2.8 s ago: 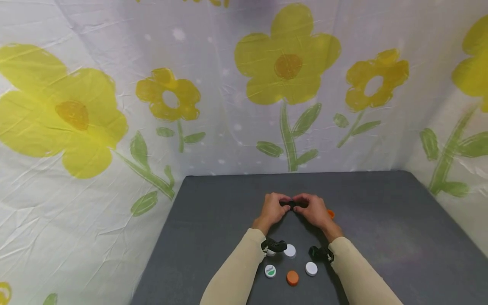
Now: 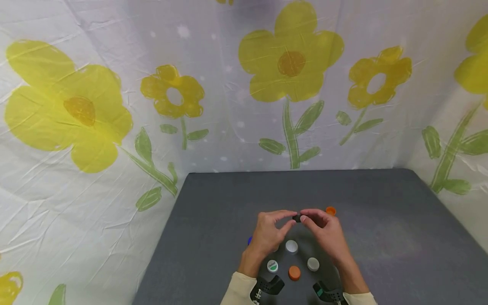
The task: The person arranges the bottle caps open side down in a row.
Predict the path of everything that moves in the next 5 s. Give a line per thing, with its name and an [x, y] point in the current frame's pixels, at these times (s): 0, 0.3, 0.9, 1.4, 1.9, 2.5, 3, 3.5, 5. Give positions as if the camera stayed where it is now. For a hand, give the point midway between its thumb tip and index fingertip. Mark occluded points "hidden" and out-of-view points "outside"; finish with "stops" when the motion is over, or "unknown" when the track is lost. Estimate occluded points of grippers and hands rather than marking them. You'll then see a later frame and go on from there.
black bottle cap: [297, 218] [296, 214] [296, 216] [308, 220] [310, 237] [309, 244] stops
left hand: [292, 217] [288, 211] [287, 212] [301, 219] [305, 235] [305, 242] [306, 225] [320, 202] [326, 208]
right hand: [296, 214] [297, 212] [294, 217] [306, 221] [308, 237] [308, 248] [314, 234] [330, 205] [328, 208]

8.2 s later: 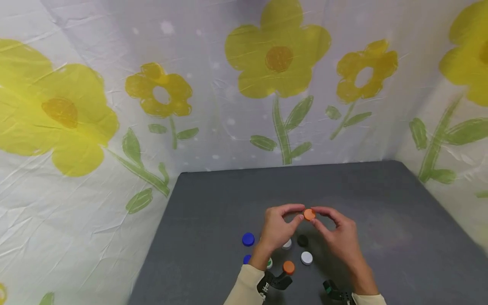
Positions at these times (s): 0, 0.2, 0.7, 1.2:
orange bottle cap: [309, 214] [316, 215] [322, 229] [320, 238]
left hand: [300, 211] [309, 214] [316, 228] [314, 235]
right hand: [307, 215] [315, 215] [318, 228] [317, 238]

